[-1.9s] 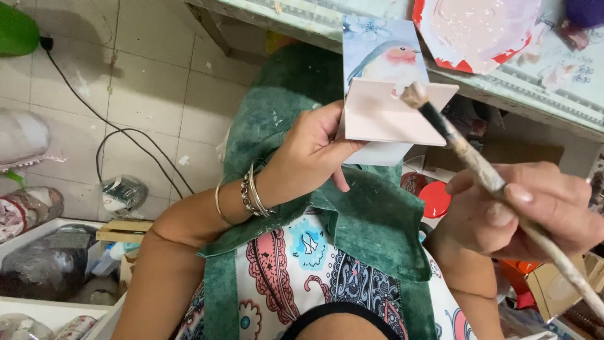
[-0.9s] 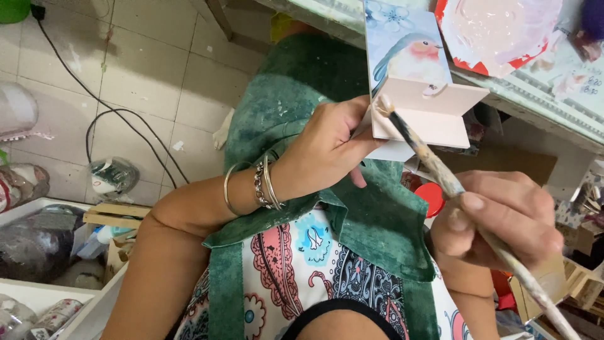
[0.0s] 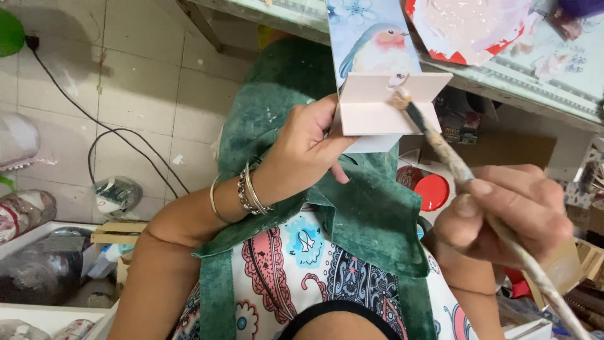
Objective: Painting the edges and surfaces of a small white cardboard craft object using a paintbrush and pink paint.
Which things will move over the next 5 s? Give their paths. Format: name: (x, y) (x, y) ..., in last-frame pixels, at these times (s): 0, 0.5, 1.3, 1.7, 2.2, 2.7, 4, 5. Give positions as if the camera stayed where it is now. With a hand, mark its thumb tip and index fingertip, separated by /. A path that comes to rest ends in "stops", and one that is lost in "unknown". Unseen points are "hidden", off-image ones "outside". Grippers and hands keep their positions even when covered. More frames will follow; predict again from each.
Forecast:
white craft stand with bird picture: (379, 76) (382, 75) (376, 64) (368, 62) (362, 60) (372, 69) (440, 125) (454, 130)
paint-stained paintbrush: (491, 212) (487, 214) (483, 232) (448, 226) (442, 225) (513, 237) (567, 179) (601, 144)
left hand: (361, 133)/(376, 105) (357, 137)/(376, 116) (357, 121)/(357, 127) (340, 121)/(343, 130) (330, 115)/(351, 105) (330, 98)/(354, 109) (376, 96)/(405, 85) (393, 106)/(416, 98)
right hand: (470, 191)/(473, 182) (456, 195)/(460, 179) (469, 215)/(475, 208) (421, 219)/(440, 212) (429, 224)/(437, 226) (514, 231)/(517, 237) (513, 206)/(539, 166) (546, 134)/(568, 119)

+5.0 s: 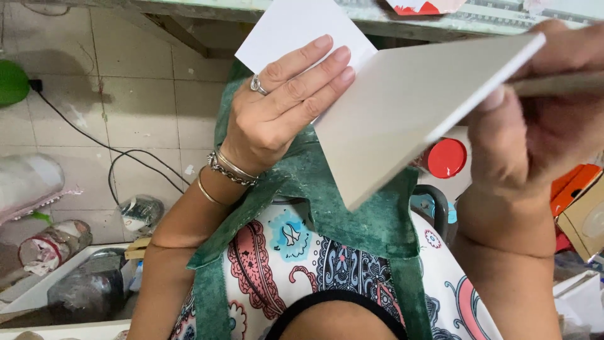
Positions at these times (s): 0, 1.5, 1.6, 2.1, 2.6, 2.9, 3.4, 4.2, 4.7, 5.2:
white craft stand with bird picture: (396, 99) (333, 62) (334, 64) (325, 62) (334, 71) (337, 54) (312, 55) (335, 30) (339, 35) (313, 37)
paint-stained paintbrush: (557, 85) (520, 100) (535, 77) (539, 82) (433, 218) (445, 203) (524, 169) (452, 187) (398, 216) (403, 216)
left hand: (327, 86)/(350, 71) (284, 101)/(309, 102) (312, 96)/(318, 98) (281, 90)/(305, 95) (309, 81)/(322, 61) (312, 84)/(315, 54) (275, 87)/(288, 84) (299, 90)/(290, 51) (303, 97)/(293, 57) (299, 98)/(286, 56)
right hand: (492, 85)/(520, 62) (536, 87)/(515, 105) (573, 67)/(541, 78) (584, 136)/(580, 153) (444, 203)/(464, 231) (432, 196)/(457, 205) (553, 210)/(521, 204) (439, 193)/(471, 182) (392, 203)/(395, 200) (419, 210)/(393, 216)

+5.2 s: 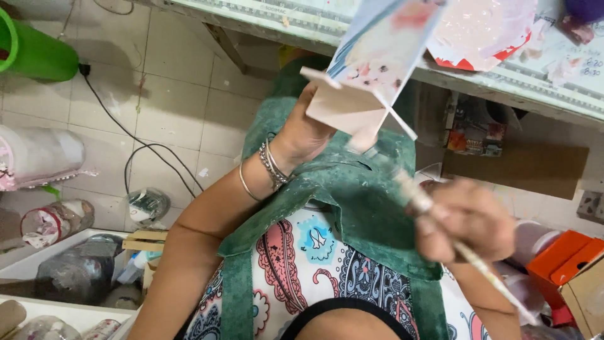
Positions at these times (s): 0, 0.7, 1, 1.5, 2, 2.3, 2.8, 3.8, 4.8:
white craft stand with bird picture: (373, 66) (328, 78) (331, 78) (327, 78) (327, 78) (331, 77) (354, 58) (393, 72) (385, 67)
paint-stained paintbrush: (442, 225) (460, 221) (449, 236) (462, 237) (473, 237) (472, 230) (484, 237) (489, 218) (482, 234)
left hand: (349, 115)/(346, 78) (294, 88)/(355, 68) (298, 89)/(340, 70) (290, 90)/(349, 68) (289, 93)/(351, 72) (315, 116)/(328, 79) (340, 69)/(337, 64) (365, 104)/(372, 96) (368, 101)/(370, 96)
right hand: (457, 221)/(432, 223) (444, 206)/(461, 201) (433, 224)/(448, 217) (447, 220)/(465, 217) (455, 221)/(470, 219) (455, 218)/(467, 213) (467, 229)/(489, 229) (472, 210)/(483, 206) (466, 217)/(470, 210)

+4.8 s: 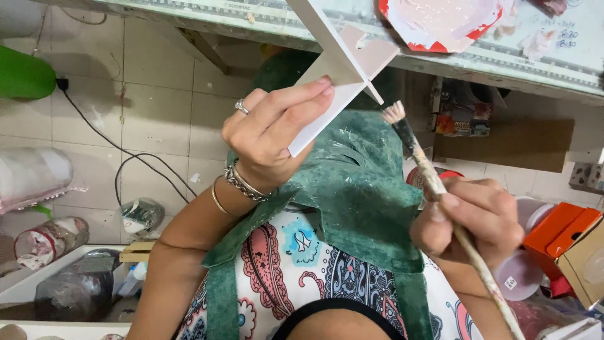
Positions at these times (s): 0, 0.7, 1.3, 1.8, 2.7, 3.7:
white craft stand with bird picture: (340, 61) (349, 22) (337, 89) (325, 111) (296, 89) (297, 91)
paint-stained paintbrush: (455, 222) (466, 150) (477, 127) (458, 113) (413, 152) (436, 156)
left hand: (328, 98)/(329, 92) (369, 71)/(350, 76) (363, 105)/(368, 88) (358, 95)/(328, 35) (334, 82)/(347, 66) (339, 79)/(351, 75)
right hand: (438, 206)/(442, 199) (410, 142)/(459, 132) (413, 94)/(460, 120) (395, 89)/(432, 122) (409, 154)/(418, 141) (432, 155)/(438, 144)

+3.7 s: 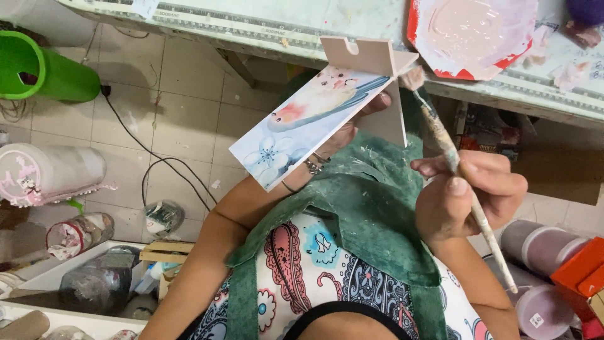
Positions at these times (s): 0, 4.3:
white craft stand with bird picture: (326, 109) outside
paint-stained paintbrush: (461, 179) (599, 112)
left hand: (366, 100)/(379, 96) outside
right hand: (457, 178)/(464, 168) outside/(601, 119)

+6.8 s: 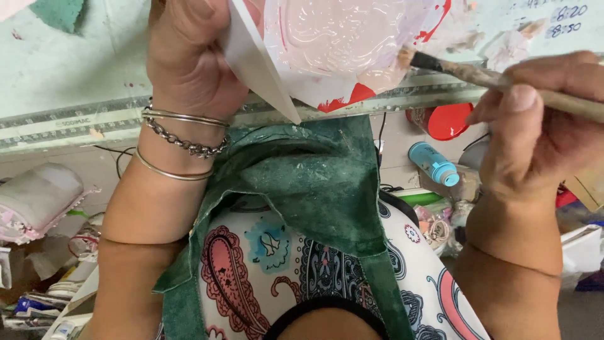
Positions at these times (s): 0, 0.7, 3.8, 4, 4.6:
white craft stand with bird picture: (250, 52) (260, 52) hidden outside (168, 132)
paint-stained paintbrush: (538, 94) (535, 90) (522, 141) (549, 148) (437, 258)
left hand: (214, 2)/outside (231, 4)/outside unknown
right hand: (536, 89)/(519, 87) (517, 79)/(502, 85) (506, 115)/(515, 119) (535, 126)/(536, 124) (421, 265)/(432, 238)

